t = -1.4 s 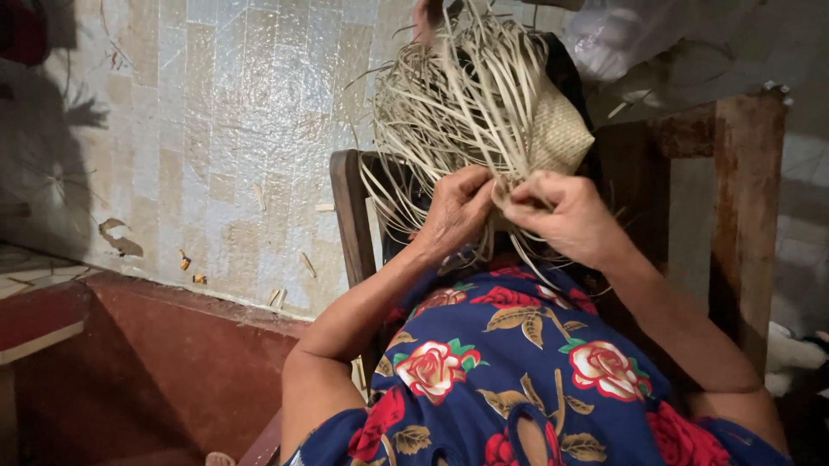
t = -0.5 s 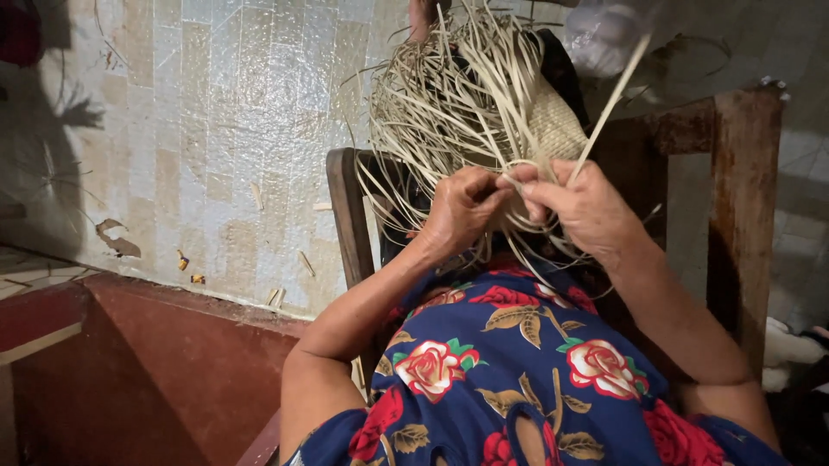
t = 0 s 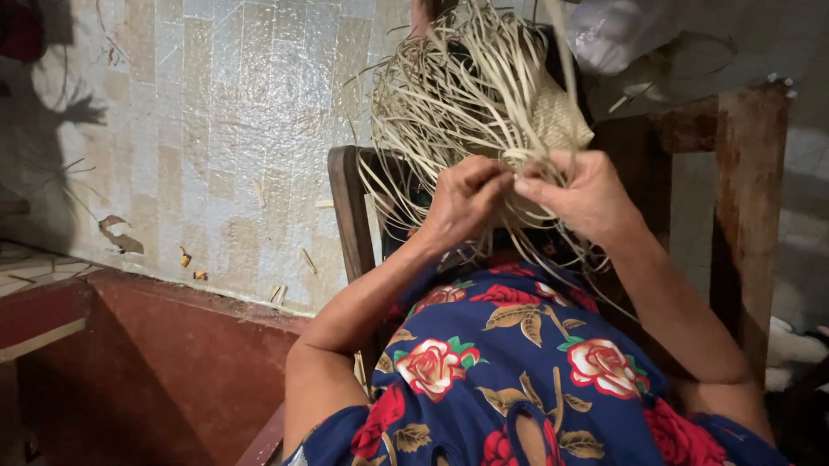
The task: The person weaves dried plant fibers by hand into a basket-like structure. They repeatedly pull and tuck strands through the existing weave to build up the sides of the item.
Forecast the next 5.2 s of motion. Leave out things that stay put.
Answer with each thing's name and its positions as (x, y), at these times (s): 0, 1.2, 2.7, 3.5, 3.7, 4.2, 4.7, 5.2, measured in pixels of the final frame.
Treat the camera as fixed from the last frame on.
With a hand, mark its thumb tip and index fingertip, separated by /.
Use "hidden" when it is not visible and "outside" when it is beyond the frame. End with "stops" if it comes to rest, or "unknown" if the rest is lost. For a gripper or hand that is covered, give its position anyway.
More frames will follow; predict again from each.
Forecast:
partly woven straw basket with loose strands: (503, 119) (507, 123) (508, 125) (514, 124) (515, 126) (511, 133) (510, 125) (515, 95)
left hand: (508, 181)/(510, 183) (523, 188)/(518, 187) (525, 185)/(514, 191) (528, 184)/(518, 191) (533, 178)/(509, 194) (460, 101)/(467, 97) (532, 191)/(517, 190) (515, 178)/(511, 181)
right hand: (513, 199)/(517, 185) (520, 168)/(526, 168) (524, 173)/(538, 179) (540, 209)/(569, 173) (536, 251)/(531, 221) (544, 239)/(548, 246) (519, 247)/(537, 256) (483, 246)/(497, 247)

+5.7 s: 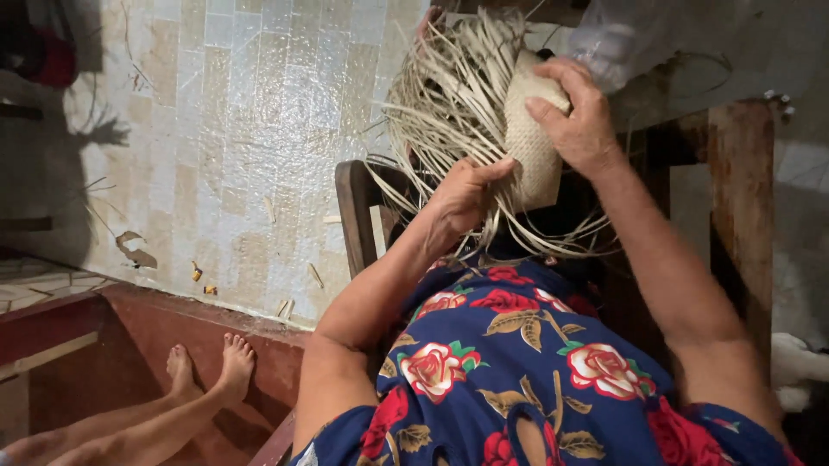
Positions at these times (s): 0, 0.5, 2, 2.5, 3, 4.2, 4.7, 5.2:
left hand: (514, 162)/(515, 164) (519, 195)/(515, 185) (483, 200)/(469, 216) (499, 171)/(478, 179) (475, 196)/(470, 194) (489, 187)/(492, 185) (495, 188)/(497, 184) (499, 196)/(497, 194)
right hand: (531, 100)/(536, 72) (558, 149)/(565, 137) (512, 189)/(529, 183) (505, 202)/(515, 208) (499, 195)/(503, 193) (488, 224)/(501, 226) (510, 208)/(504, 206) (501, 178)/(495, 161)

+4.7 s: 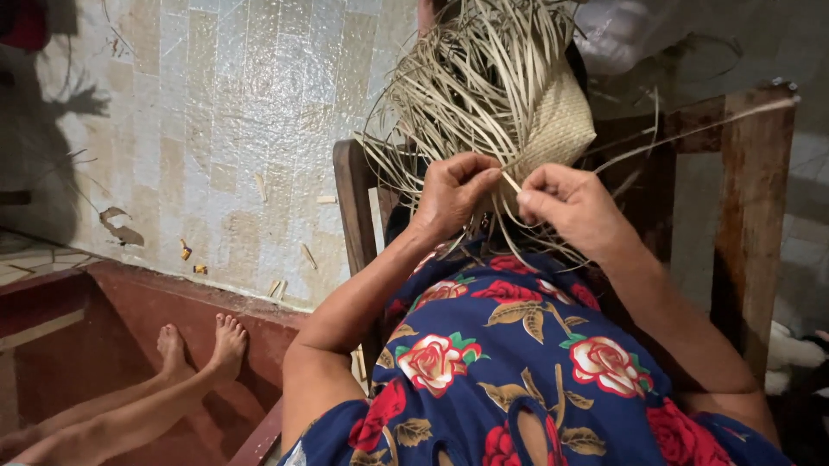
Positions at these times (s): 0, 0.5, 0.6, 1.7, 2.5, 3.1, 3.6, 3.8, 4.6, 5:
left hand: (504, 174)/(506, 170) (506, 182)/(504, 180) (502, 181)/(501, 179) (512, 178)/(514, 176) (510, 184)/(512, 180) (520, 177)/(519, 177) (517, 187)/(513, 185) (525, 190)/(519, 188) (529, 181)/(524, 183) (529, 185)/(521, 180)
right hand: (519, 195)/(513, 193) (512, 164)/(506, 145) (509, 173)/(507, 155) (523, 199)/(528, 196) (521, 164)/(517, 146) (534, 200)/(542, 225) (536, 172)/(531, 177) (536, 158)/(529, 135) (533, 201)/(547, 232) (538, 187)/(539, 190)

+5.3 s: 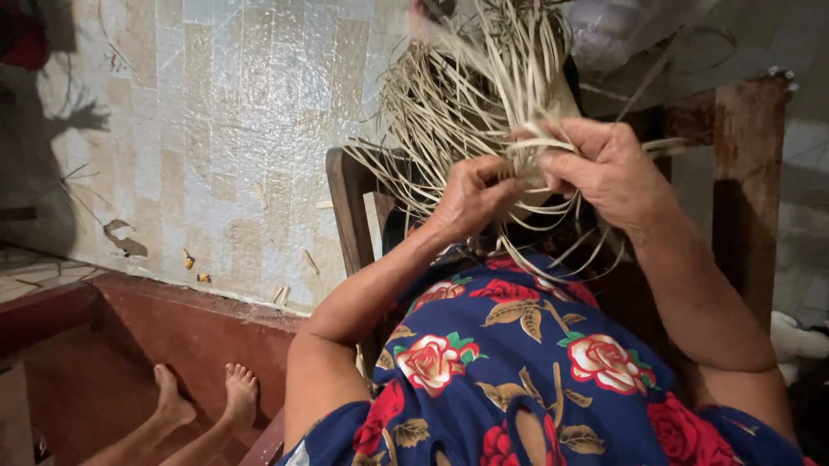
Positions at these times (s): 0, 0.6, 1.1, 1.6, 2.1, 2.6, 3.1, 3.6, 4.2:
left hand: (530, 191)/(525, 195) (517, 174)/(514, 176) (514, 164)/(511, 170) (520, 168)/(517, 159) (498, 136)/(483, 163) (515, 170)/(501, 169) (506, 177)/(487, 165) (482, 163)/(471, 182) (509, 165)/(497, 162)
right hand: (537, 162)/(523, 132) (520, 162)/(532, 163) (551, 200)/(589, 145) (537, 224)/(545, 224) (530, 229)/(535, 235) (522, 199)/(515, 187) (507, 173)/(506, 161) (488, 219)/(509, 190) (487, 216)/(501, 219)

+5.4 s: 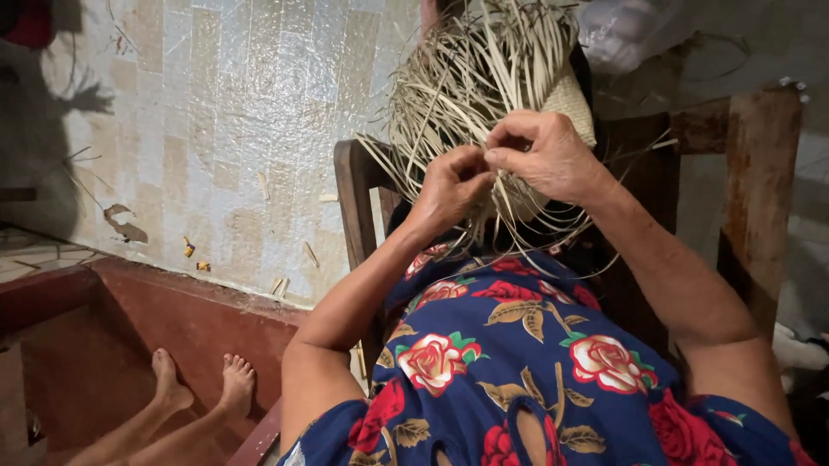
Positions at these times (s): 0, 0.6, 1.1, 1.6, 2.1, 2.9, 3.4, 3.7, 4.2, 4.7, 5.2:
left hand: (496, 181)/(495, 172) (509, 168)/(513, 173) (514, 181)/(508, 179) (515, 186)/(512, 182) (513, 189)/(507, 190) (517, 180)/(516, 183) (521, 188)/(510, 187) (517, 178)/(511, 181) (528, 186)/(527, 186) (539, 199)/(521, 202) (514, 173)/(515, 182)
right hand: (485, 159)/(485, 150) (494, 207)/(492, 199) (521, 199)/(526, 188) (522, 208)/(522, 200) (532, 166)/(521, 145) (529, 209)/(534, 208) (536, 177)/(525, 156) (528, 194)/(529, 180) (536, 198)/(546, 226) (540, 172)/(533, 158) (526, 205)/(530, 197)

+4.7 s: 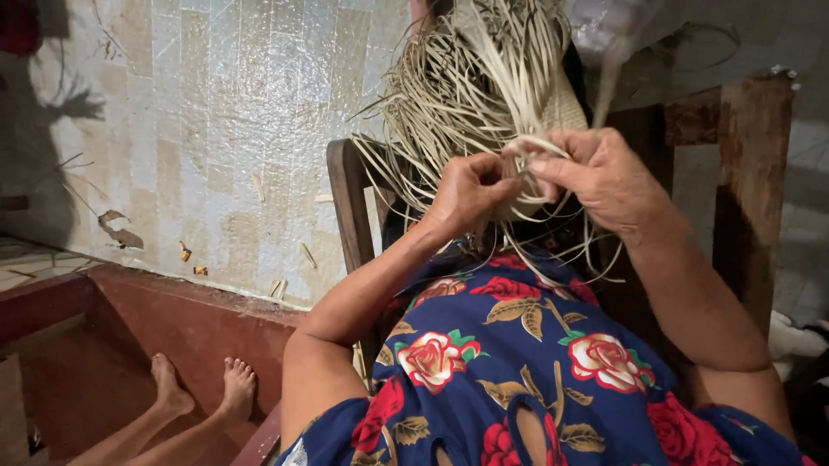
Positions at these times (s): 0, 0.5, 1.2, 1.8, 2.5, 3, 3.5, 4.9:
left hand: (529, 194)/(511, 198) (504, 169)/(506, 177) (523, 180)/(515, 171) (514, 178)/(513, 182) (527, 170)/(521, 172) (432, 61)/(427, 64) (518, 176)/(507, 174) (530, 176)/(535, 161)
right hand: (529, 167)/(521, 154) (517, 200)/(521, 193) (533, 183)/(539, 201) (510, 166)/(518, 154) (513, 245)/(517, 209) (539, 238)/(542, 245) (520, 237)/(525, 235) (520, 191)/(524, 189)

